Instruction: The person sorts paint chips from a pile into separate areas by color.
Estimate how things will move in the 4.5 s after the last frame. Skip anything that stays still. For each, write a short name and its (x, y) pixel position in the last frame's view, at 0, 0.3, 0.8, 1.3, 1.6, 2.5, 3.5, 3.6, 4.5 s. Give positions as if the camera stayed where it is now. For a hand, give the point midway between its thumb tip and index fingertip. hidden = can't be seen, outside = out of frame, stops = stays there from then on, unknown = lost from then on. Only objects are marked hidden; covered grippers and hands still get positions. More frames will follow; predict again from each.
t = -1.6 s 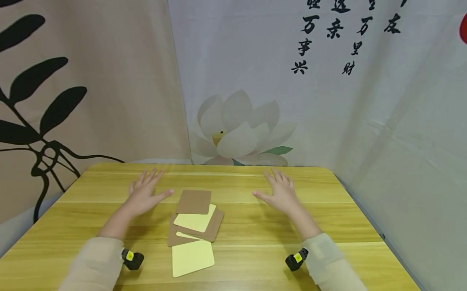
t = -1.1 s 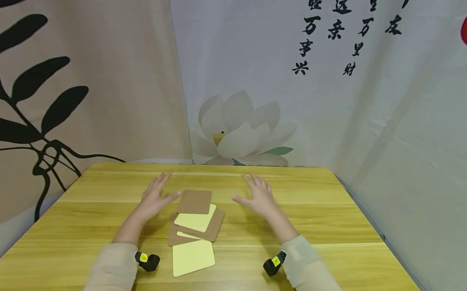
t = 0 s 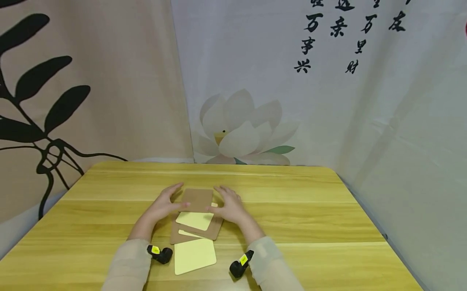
brown square paint chip: (196, 200) (196, 200) (197, 201) (197, 202) (198, 204) (202, 205) (234, 208) (237, 209) (259, 208)
left hand: (182, 192) (185, 196) (186, 199) (188, 201) (189, 202) (193, 205) (224, 209) (227, 210) (250, 209)
right hand: (206, 196) (202, 198) (200, 201) (200, 202) (201, 202) (205, 204) (237, 209) (240, 209) (261, 208)

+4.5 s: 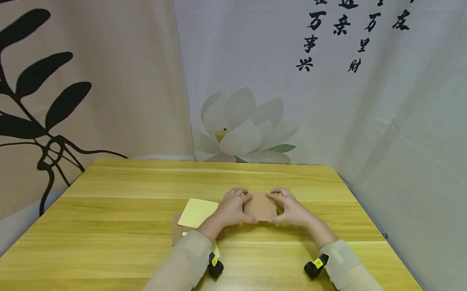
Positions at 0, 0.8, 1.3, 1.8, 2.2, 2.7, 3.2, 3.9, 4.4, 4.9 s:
left hand: (250, 208) (252, 208) (250, 207) (242, 208) (224, 209) (202, 209) (190, 209) (189, 212) (189, 213) (192, 215)
right hand: (262, 206) (262, 208) (262, 206) (253, 204) (240, 207) (220, 209) (206, 214) stops

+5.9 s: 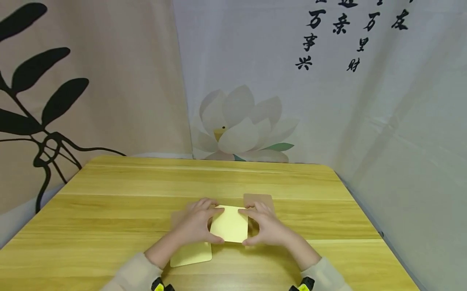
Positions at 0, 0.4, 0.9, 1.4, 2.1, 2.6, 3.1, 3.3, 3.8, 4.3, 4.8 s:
yellow square paint chip: (229, 224) (244, 232) (261, 238) (264, 241) stops
left hand: (221, 225) (235, 235) (251, 240) (255, 244) (253, 246) (235, 234) (209, 224) (203, 220) (193, 215) (190, 217) (190, 217)
right hand: (236, 227) (251, 234) (267, 239) (270, 242) (270, 241) (253, 234) (233, 226) (226, 223) (214, 216) (207, 217) (207, 218)

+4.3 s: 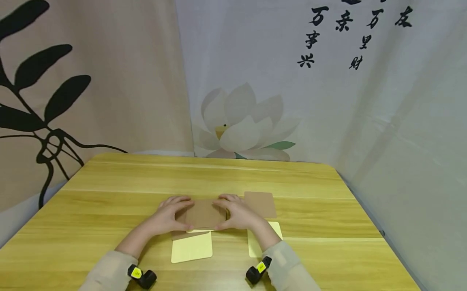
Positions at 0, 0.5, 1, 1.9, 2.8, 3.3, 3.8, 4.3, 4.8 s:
brown square paint chip: (202, 214) (203, 214) (203, 214) (222, 209) (254, 208) (262, 205) stops
left hand: (191, 214) (191, 215) (192, 216) (209, 210) (240, 209) (249, 206) stops
right hand: (208, 214) (208, 215) (208, 216) (227, 209) (258, 210) (265, 206) stops

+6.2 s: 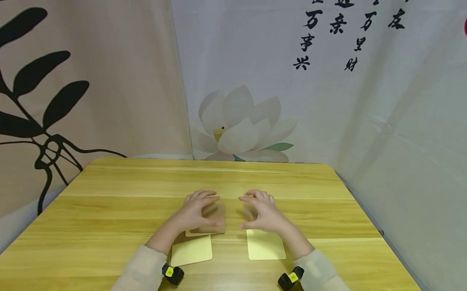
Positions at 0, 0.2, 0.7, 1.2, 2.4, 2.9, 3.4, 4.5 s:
brown square paint chip: (209, 218) (209, 218) (209, 218) (208, 218) (218, 216) (237, 214) (251, 211) (259, 204)
left hand: (216, 210) (210, 211) (198, 214) (196, 217) (206, 217) (226, 215) (240, 212) (249, 206)
right hand: (235, 211) (228, 213) (216, 216) (211, 219) (221, 217) (240, 215) (254, 213) (261, 205)

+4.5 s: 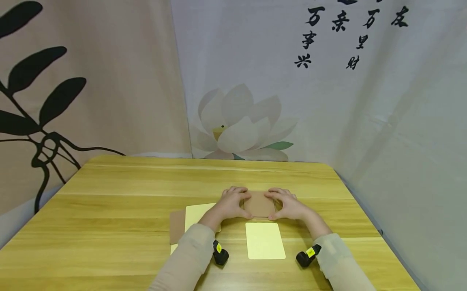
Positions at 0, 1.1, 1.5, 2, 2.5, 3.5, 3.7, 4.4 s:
yellow square paint chip: (201, 218) (201, 218) (201, 218) (201, 218) (201, 218) (202, 223) (204, 223) (211, 224)
left hand: (248, 205) (246, 208) (236, 211) (221, 214) (201, 216) (187, 220) (189, 222) (196, 223)
right hand: (261, 205) (259, 207) (249, 213) (234, 219) (218, 220) (208, 220) (208, 220) (215, 221)

